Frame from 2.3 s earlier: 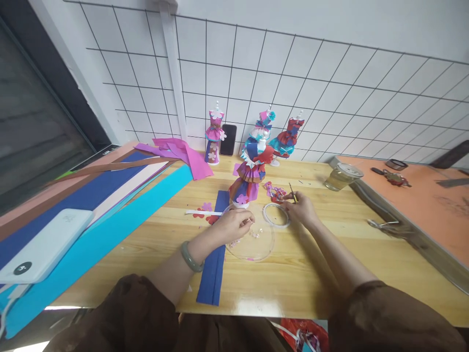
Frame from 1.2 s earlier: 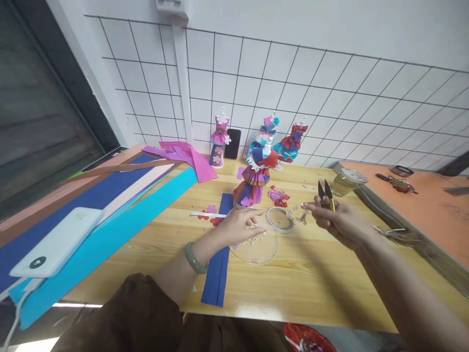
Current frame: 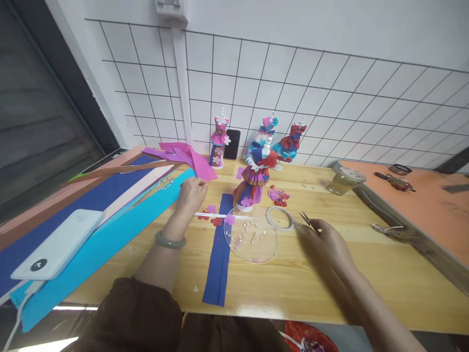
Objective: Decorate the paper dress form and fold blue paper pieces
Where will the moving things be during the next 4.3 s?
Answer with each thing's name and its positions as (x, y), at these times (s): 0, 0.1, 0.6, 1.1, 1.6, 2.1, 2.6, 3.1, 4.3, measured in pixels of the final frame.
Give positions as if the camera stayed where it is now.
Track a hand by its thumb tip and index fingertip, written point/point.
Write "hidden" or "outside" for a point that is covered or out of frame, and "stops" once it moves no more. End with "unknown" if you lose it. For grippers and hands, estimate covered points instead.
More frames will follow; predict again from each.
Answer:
yellow and black thread snips: (311, 224) (316, 221) (321, 225) stops
left hand: (206, 185)/(207, 185) (220, 194)/(220, 198) (233, 214)/(233, 217) (249, 225)/(247, 228) (254, 222)/(253, 227) (254, 223)/(255, 226) (251, 215)/(251, 216) (251, 208)/(250, 210) (254, 222)/(254, 228)
right hand: (304, 226)/(307, 225) (311, 223)/(315, 220) (271, 235)/(263, 231) (257, 222)/(255, 226) (259, 221)/(257, 223) (258, 225)/(252, 215) (259, 224)/(254, 221) stops

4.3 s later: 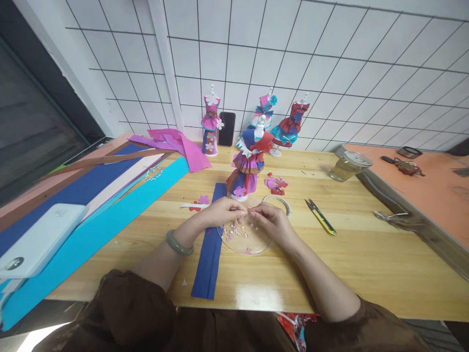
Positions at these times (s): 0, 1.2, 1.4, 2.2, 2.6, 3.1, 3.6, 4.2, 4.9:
left hand: (247, 214)/(247, 220) (240, 213)/(240, 211) (243, 215)/(245, 209) (247, 206)/(250, 198) (250, 208)/(251, 199) (246, 205)/(245, 196) (241, 208)/(239, 212) (227, 212)/(227, 209) (226, 212)/(229, 212)
right hand: (253, 214)/(249, 216) (262, 203)/(260, 207) (258, 207)/(255, 210) (260, 205)/(258, 201) (253, 213)/(249, 208) (264, 207)/(260, 207) (290, 193)/(287, 194) (291, 194)/(285, 198) (317, 219)/(318, 226)

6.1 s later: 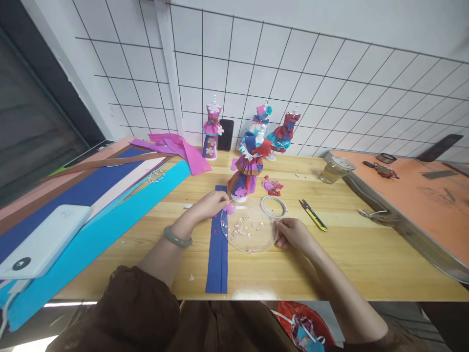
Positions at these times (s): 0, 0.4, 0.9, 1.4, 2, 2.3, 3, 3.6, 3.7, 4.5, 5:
clear round plastic plate with beads: (249, 225) (254, 231) (253, 228) (256, 229) (277, 232) (300, 228) (317, 199) (309, 193) (305, 192) stops
large pink paper flower: (230, 208) (226, 209) (226, 209) (224, 208) (223, 208) (224, 209) (224, 208) (224, 208) (225, 208) (234, 212) (239, 215)
right hand: (274, 223)/(276, 232) (280, 227)/(283, 238) (273, 228)/(276, 236) (277, 229)/(278, 233) (297, 234)/(297, 240) (320, 234)/(317, 241) (333, 213)/(333, 210) (322, 205)/(322, 206) (320, 203)/(321, 208) (243, 209)/(238, 206) (242, 215)/(240, 217)

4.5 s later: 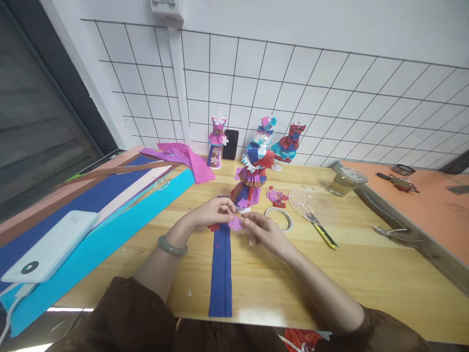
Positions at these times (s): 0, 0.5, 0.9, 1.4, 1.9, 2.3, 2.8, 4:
large pink paper flower: (236, 224) (242, 228) (245, 231) stops
left hand: (235, 219)/(235, 215) (238, 215)/(238, 214) (242, 211)/(241, 212) (242, 205)/(240, 207) (241, 204)/(239, 206) (243, 206)/(237, 209) (242, 207)/(237, 209) (249, 219)/(253, 218)
right hand: (245, 221)/(241, 218) (245, 228)/(243, 230) (245, 229)/(244, 234) (245, 231)/(241, 233) (247, 228)/(244, 232) (255, 219)/(253, 224) (308, 201)/(303, 199) (313, 199)/(314, 200)

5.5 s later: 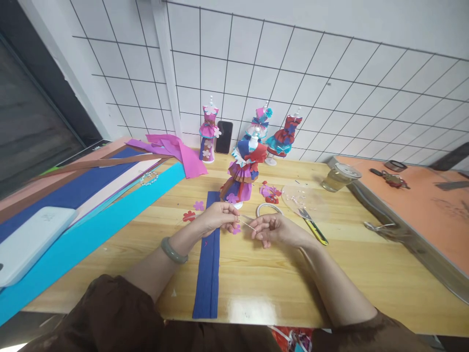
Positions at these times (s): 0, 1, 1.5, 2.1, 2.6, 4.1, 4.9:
left hand: (241, 220)/(239, 217) (242, 225)/(244, 220) (241, 230)/(245, 222) (245, 231)/(246, 226) (245, 228)/(247, 222) (234, 221)/(244, 216) (233, 223)/(243, 218)
right hand: (259, 239)/(250, 229) (260, 224)/(258, 225) (260, 222)/(258, 225) (255, 226)/(257, 228) (258, 223)/(256, 224) (252, 227)/(251, 224) (255, 225)/(251, 221)

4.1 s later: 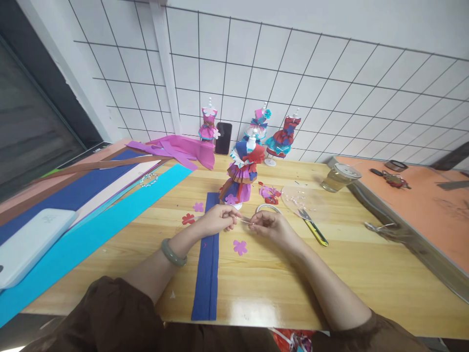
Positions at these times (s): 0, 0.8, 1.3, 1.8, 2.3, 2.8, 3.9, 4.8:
thin wooden toothpick: (246, 220) (246, 219) (248, 221) (247, 220) (247, 221) (246, 223) (247, 218) (295, 202)
left hand: (233, 222)/(243, 217) (233, 224)/(242, 219) (232, 226)/(244, 224) (234, 225)/(243, 224) (241, 223)/(244, 223) (244, 225)/(244, 228) (243, 221)/(241, 227) (243, 224)/(245, 222)
right hand: (251, 228)/(251, 225) (254, 226)/(250, 222) (254, 222)/(251, 220) (254, 224)/(251, 219) (253, 225)/(250, 221) (247, 229)/(244, 224) (256, 216)/(253, 218) (312, 190)/(308, 189)

